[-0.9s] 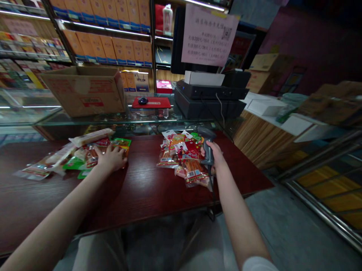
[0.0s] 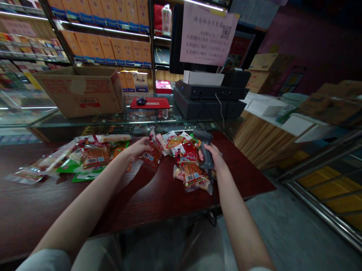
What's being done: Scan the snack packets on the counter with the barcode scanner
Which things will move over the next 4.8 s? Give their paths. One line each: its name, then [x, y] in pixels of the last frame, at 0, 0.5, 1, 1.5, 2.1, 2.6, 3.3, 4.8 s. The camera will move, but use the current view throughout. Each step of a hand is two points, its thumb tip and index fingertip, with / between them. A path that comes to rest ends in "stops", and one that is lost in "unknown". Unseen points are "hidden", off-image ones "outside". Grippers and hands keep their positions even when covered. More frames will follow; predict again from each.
handheld barcode scanner: [206, 149] [201, 152] [202, 152] [200, 152] [198, 151] [179, 150] [189, 143] [178, 152]
red packet of snack sticks: [153, 151] [152, 127] [146, 132] [111, 158] stops
narrow pale snack packet: [162, 144] [162, 144] [162, 144] [162, 144] [139, 140] [128, 143] [104, 152] [104, 152]
red-edged orange snack packet: [175, 142] [175, 142] [175, 142] [175, 142] [175, 142] [175, 142] [175, 142] [138, 136]
left hand: [155, 149]/[154, 142] [153, 125]/[153, 123] [143, 130]/[144, 131] [150, 147]/[142, 142] [144, 143]/[150, 138] [143, 142]/[149, 140] [158, 146]/[151, 139] [142, 137]/[144, 134]
right hand: [204, 144]/[199, 146] [198, 149]/[194, 148] [199, 148]/[195, 148] [199, 148]/[195, 149] [191, 144]/[190, 145] [170, 140]/[172, 142] [187, 135]/[186, 139] [174, 151]/[173, 148]

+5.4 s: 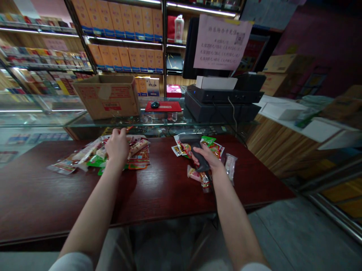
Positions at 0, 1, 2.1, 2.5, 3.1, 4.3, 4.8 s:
handheld barcode scanner: [197, 153] [207, 149] [201, 151] [200, 151] [210, 148] [203, 149] [199, 151]
red-edged orange snack packet: [126, 130] [127, 143] [127, 143] [127, 143] [127, 143] [127, 143] hidden
white packet with dark snack: [177, 150] [181, 146] [164, 127] [135, 140] [129, 144] stops
red-edged orange snack packet: [186, 149] [186, 149] [186, 149] [186, 149] [186, 149] [163, 136] [166, 137]
left hand: [126, 139]/[128, 132] [184, 142]/[181, 142] [159, 124]/[155, 123] [132, 135]/[132, 134] [184, 149]/[181, 144] [158, 142]/[155, 140] [155, 148]/[158, 150]
right hand: [193, 148]/[193, 148] [202, 142]/[202, 145] [195, 148]/[197, 147] [195, 148]/[197, 147] [208, 140]/[208, 144] [199, 145]/[201, 146] [195, 149]/[194, 150]

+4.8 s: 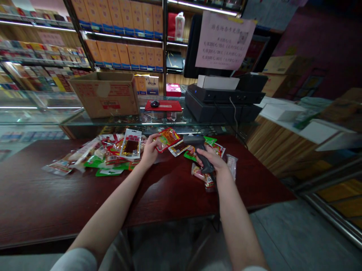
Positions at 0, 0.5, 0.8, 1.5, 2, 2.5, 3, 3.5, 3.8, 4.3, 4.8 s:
handheld barcode scanner: [201, 153] [203, 152] [203, 152] [207, 151] [206, 151] [198, 153] [198, 153] [213, 145] [216, 145] [215, 147] [205, 151]
red-edged orange snack packet: [168, 139] [170, 139] [138, 134] [129, 137] stops
white packet with dark snack: [179, 148] [179, 148] [179, 148] [179, 148] [177, 139] [153, 132] [154, 135] [138, 140] [155, 150] stops
red-edged orange snack packet: hidden hidden hidden hidden [189, 144] [189, 144] [189, 144] [189, 144] [189, 144] [187, 139] [168, 140]
left hand: [155, 149]/[159, 151] [157, 150]/[162, 152] [147, 143]/[144, 139] [180, 146]/[175, 143] [180, 140]/[178, 138] [160, 134]/[158, 130] [161, 135]/[159, 132] [139, 139]/[133, 137] [168, 141]/[163, 136] [187, 146]/[181, 140] [166, 146]/[163, 143]
right hand: [196, 150]/[195, 151] [198, 149]/[198, 149] [198, 148]/[200, 148] [202, 145]/[203, 147] [202, 145]/[202, 147] [194, 153]/[192, 153] [194, 154]/[193, 154] [212, 141]/[208, 143] [216, 140]/[211, 143] [213, 141]/[209, 141] [201, 145]/[201, 146]

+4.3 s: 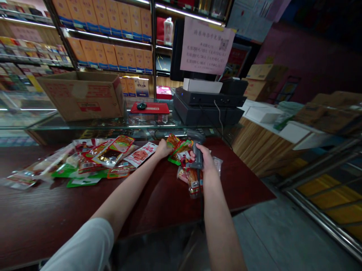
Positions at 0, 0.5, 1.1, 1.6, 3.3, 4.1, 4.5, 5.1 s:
handheld barcode scanner: [198, 150] [188, 154] [186, 155] [187, 155] [192, 153] [182, 158] [187, 156] [198, 151]
red-edged orange snack packet: [173, 142] [149, 144] [147, 147] [113, 146] stops
red-edged orange snack packet: [183, 148] [183, 148] [183, 148] [183, 148] [170, 146] [147, 141] [142, 145] [127, 145]
left hand: [173, 149]/[167, 144] [150, 150]/[146, 147] [150, 153]/[148, 148] [118, 146]/[105, 136] [172, 148]/[167, 141] [149, 135]/[145, 131] [144, 138]/[142, 135] [141, 148]/[134, 143]
right hand: [196, 144]/[193, 145] [184, 149]/[184, 150] [181, 151]/[183, 153] [182, 150]/[185, 151] [187, 148]/[186, 149] [178, 158]/[178, 157] [183, 151]/[184, 151] [195, 144]/[192, 147]

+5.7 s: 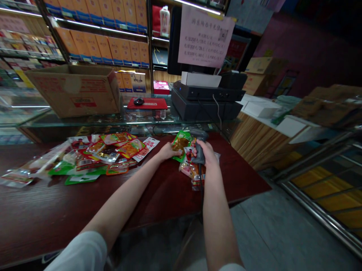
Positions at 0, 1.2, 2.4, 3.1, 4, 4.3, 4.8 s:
handheld barcode scanner: [200, 148] [178, 155] [199, 146] [197, 148] [177, 154] [188, 152] [199, 147]
green snack packet: hidden [127, 143] [128, 161] stops
red-edged orange snack packet: hidden [179, 144] [179, 144] [173, 139] [143, 139] [130, 130] [120, 148]
right hand: [196, 139]/[196, 142] [173, 153]/[171, 154] [195, 139]/[193, 143] [192, 141]/[191, 145] [172, 155]/[173, 153] [182, 147]/[183, 148] [196, 140]/[197, 142]

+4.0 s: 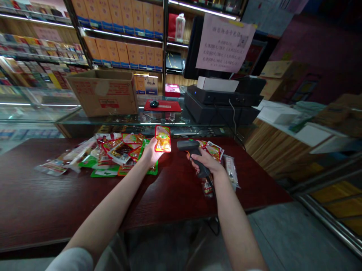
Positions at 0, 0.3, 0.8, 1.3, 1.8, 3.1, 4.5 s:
handheld barcode scanner: [195, 156] [205, 155] [216, 151] [216, 150] [213, 151] [207, 153] [212, 153]
red-edged orange snack packet: [162, 139] [150, 131] [138, 147] stops
red-edged orange snack packet: hidden [193, 147] [193, 147] [194, 146] [183, 143] [160, 152] [166, 159]
red-edged orange snack packet: hidden hidden hidden hidden [186, 149] [185, 156] [176, 143]
left hand: [157, 139]/[162, 136] [147, 141]/[150, 130] [166, 145]/[163, 141] [191, 150]/[185, 146] [184, 143]/[180, 144] [162, 149]/[163, 138] [180, 142]/[177, 141]
right hand: [191, 156]/[190, 154] [199, 149]/[200, 150] [213, 143]/[213, 145] [212, 143]/[212, 146] [209, 145]/[210, 147] [202, 147]/[200, 148] [207, 145]/[206, 148]

